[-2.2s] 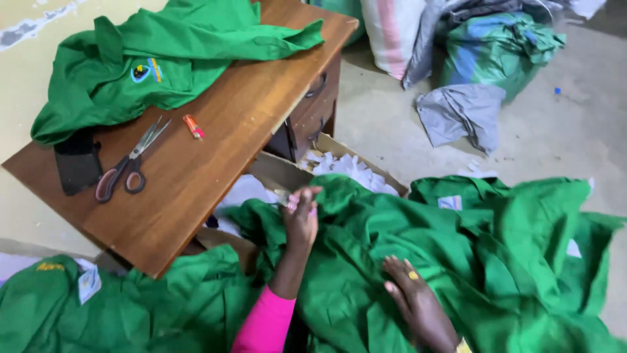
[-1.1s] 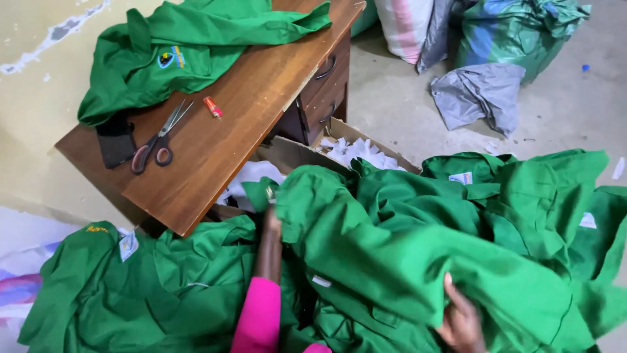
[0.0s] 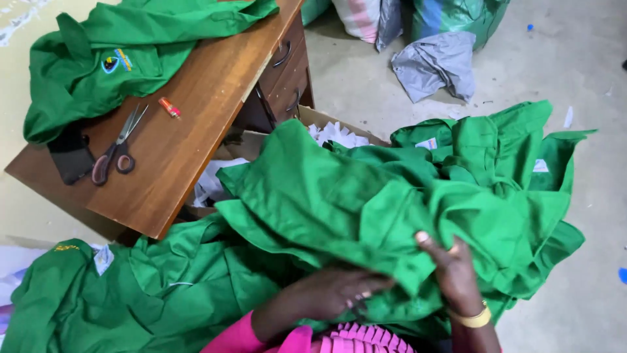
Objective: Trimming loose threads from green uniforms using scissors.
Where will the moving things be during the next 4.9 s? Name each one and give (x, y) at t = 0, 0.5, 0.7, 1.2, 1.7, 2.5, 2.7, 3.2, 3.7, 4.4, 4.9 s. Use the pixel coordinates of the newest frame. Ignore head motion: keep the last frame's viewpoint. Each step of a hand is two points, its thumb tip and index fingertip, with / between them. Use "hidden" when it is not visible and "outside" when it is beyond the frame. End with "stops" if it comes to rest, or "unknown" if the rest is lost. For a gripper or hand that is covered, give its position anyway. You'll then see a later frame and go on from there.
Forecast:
green uniform jacket: (392, 216) (399, 208) (398, 205) (409, 208) (404, 213) (425, 209) (429, 209) stops
pink thread snips: hidden hidden hidden hidden hidden hidden hidden (425, 215) (388, 241) (394, 266) (394, 264)
left hand: (354, 296)/(371, 282) (287, 203)/(287, 197) (326, 207)/(325, 192) (381, 251)/(392, 228) (344, 228)/(347, 223) (402, 260)/(426, 245) (436, 222)/(462, 208) (415, 218)/(431, 208) (392, 254)/(394, 226) (387, 274)/(398, 254) (387, 274)/(398, 255)
right hand: (418, 242)/(422, 245) (451, 219)/(448, 199) (411, 251)/(428, 220) (434, 252)/(433, 236) (486, 274)/(470, 239) (423, 265)/(424, 239) (424, 271)/(423, 247) (426, 293)/(419, 260) (417, 264)/(411, 256) (419, 291)/(410, 261) (416, 289)/(411, 262)

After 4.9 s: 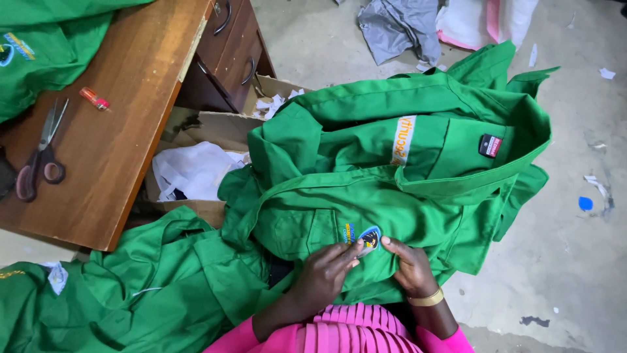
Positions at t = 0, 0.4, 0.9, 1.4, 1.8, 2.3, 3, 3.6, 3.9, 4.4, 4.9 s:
pink thread snips: (360, 252) (355, 253) (358, 254) (354, 256) (353, 254) (359, 256) (345, 250) (353, 253) (341, 253) (343, 240) (351, 252)
left hand: (353, 263)/(362, 242) (352, 264)/(354, 240) (357, 266)/(356, 241) (351, 266)/(352, 242) (351, 264)/(350, 241) (358, 265)/(356, 243) (341, 261)/(342, 241) (345, 261)/(348, 240) (344, 261)/(339, 234) (346, 246)/(344, 232) (350, 260)/(349, 235)
right hand: (391, 266)/(383, 240) (389, 264)/(383, 243) (386, 262)/(383, 243) (386, 264)/(382, 243) (386, 264)/(383, 243) (383, 262)/(383, 244) (398, 244)/(384, 239) stops

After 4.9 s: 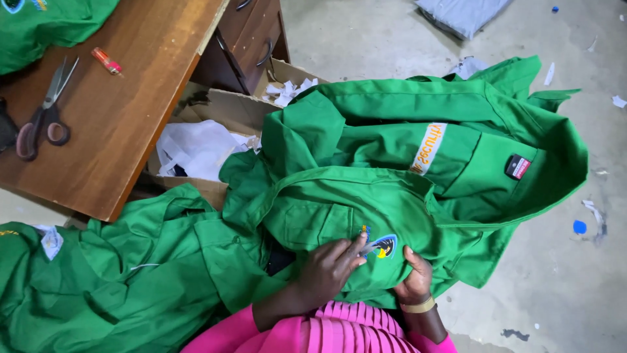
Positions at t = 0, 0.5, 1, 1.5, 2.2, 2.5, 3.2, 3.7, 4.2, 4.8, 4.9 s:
pink thread snips: (364, 251) (364, 249) (356, 253) (350, 244) (355, 250) (357, 253) (359, 247) (351, 235) (357, 230) (367, 252) (367, 252)
left hand: (362, 259)/(365, 234) (361, 258)/(364, 233) (355, 259)/(360, 238) (348, 256)/(356, 229) (349, 258)/(356, 239) (351, 259)/(359, 241) (356, 251)/(360, 244) (349, 245)/(354, 225) (359, 243)/(359, 223) (359, 258)/(370, 242) (357, 257)/(369, 241)
right hand: (407, 250)/(391, 243) (409, 250)/(391, 243) (405, 249)/(387, 242) (413, 248)/(389, 241) (417, 250)/(395, 242) (417, 249)/(394, 241) (417, 247)/(394, 239) (406, 276)/(410, 248) (385, 266)/(386, 246) (389, 268)/(393, 252) (388, 268)/(392, 251)

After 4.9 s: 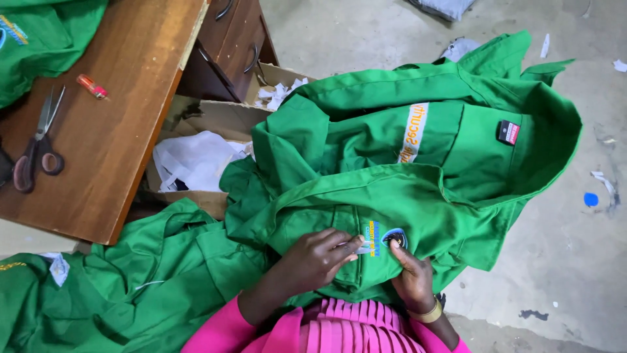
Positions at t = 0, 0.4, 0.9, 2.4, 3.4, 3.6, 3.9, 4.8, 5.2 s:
pink thread snips: (360, 250) (359, 247) (364, 245) (396, 335) (342, 235) (334, 219) (351, 233) (339, 240) (310, 200)
left hand: (350, 256)/(360, 239) (352, 256)/(361, 242) (354, 255)/(364, 239) (382, 334)/(399, 315) (328, 215)/(337, 212) (329, 215)/(328, 198) (348, 230)/(356, 217) (351, 242)/(350, 241) (324, 212)/(327, 203)
right hand: (388, 262)/(389, 245) (384, 263)/(385, 246) (385, 263)/(387, 246) (387, 264)/(388, 260) (417, 234)/(394, 219) stops

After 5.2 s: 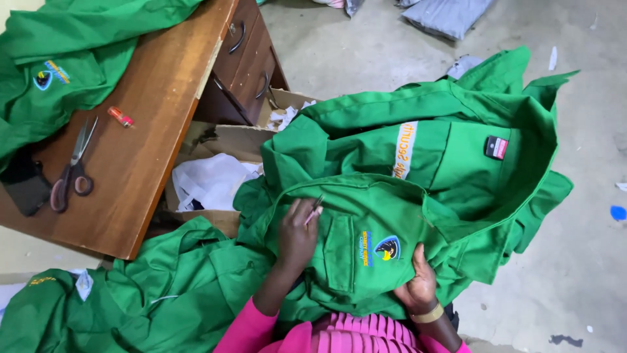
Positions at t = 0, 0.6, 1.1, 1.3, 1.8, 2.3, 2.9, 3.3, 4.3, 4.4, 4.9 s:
green uniform jacket: (400, 191) (398, 192) (402, 192) (404, 187) (398, 190) (401, 193) (396, 191) (398, 187) (373, 202) (379, 201) (382, 201)
pink thread snips: (312, 212) (306, 208) (302, 233) (355, 286) (341, 254) (368, 238) hidden hidden (328, 267) (311, 260) (172, 218)
white embroidery backing sheet: hidden hidden hidden hidden hidden hidden hidden hidden (351, 261) (347, 259) (388, 237)
left hand: (326, 223)/(329, 214) (319, 209)/(316, 207) (330, 232)/(337, 228) (355, 272)/(367, 268) (364, 285)/(387, 274) (363, 256)/(378, 225) (348, 219)/(351, 188) (357, 260)/(362, 256) (335, 268)/(344, 250) (322, 258)/(327, 240) (201, 210)/(191, 199)
right hand: (420, 245)/(396, 230) (419, 248)/(391, 234) (420, 246)/(392, 234) (418, 245)/(390, 233) (414, 249)/(390, 245) (415, 250)/(387, 249) (408, 257)/(389, 249) (386, 279)/(386, 306) (373, 238)/(373, 226) (369, 245)/(376, 227) (427, 228)/(418, 231)

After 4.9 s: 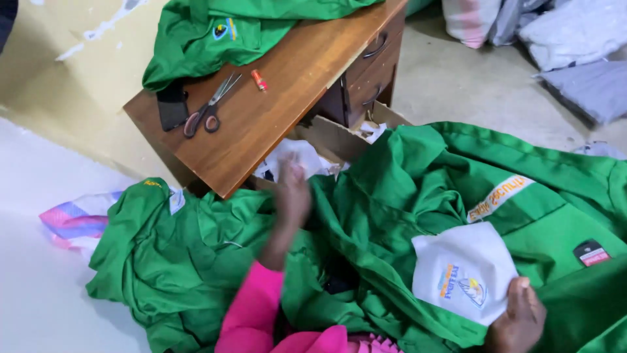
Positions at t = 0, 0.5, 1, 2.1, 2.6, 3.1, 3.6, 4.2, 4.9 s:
green uniform jacket: (470, 235) (475, 237) (475, 234) (486, 230) (482, 232) (457, 225) (464, 226) (457, 211) (458, 224)
pink thread snips: (295, 169) (251, 132) stops
white embroidery backing sheet: (463, 272) (442, 263) (441, 263) (488, 279) (473, 293) (485, 253) (470, 252) (458, 239) (476, 256)
left hand: (304, 174)/(300, 161) (332, 184)/(333, 181) (417, 247)/(417, 243) (449, 302)/(460, 273) (442, 351)/(451, 337) (432, 269)/(429, 264) (438, 266)/(444, 260) (453, 325)/(461, 322) (470, 276)/(459, 254)
right hand: (514, 280)/(499, 279) (495, 273)/(477, 275) (503, 276)/(473, 275) (526, 308)/(554, 308) (556, 315)/(559, 305) (480, 274)/(476, 269) (448, 267)/(463, 274) (452, 260)/(456, 272) (485, 276)/(477, 269)

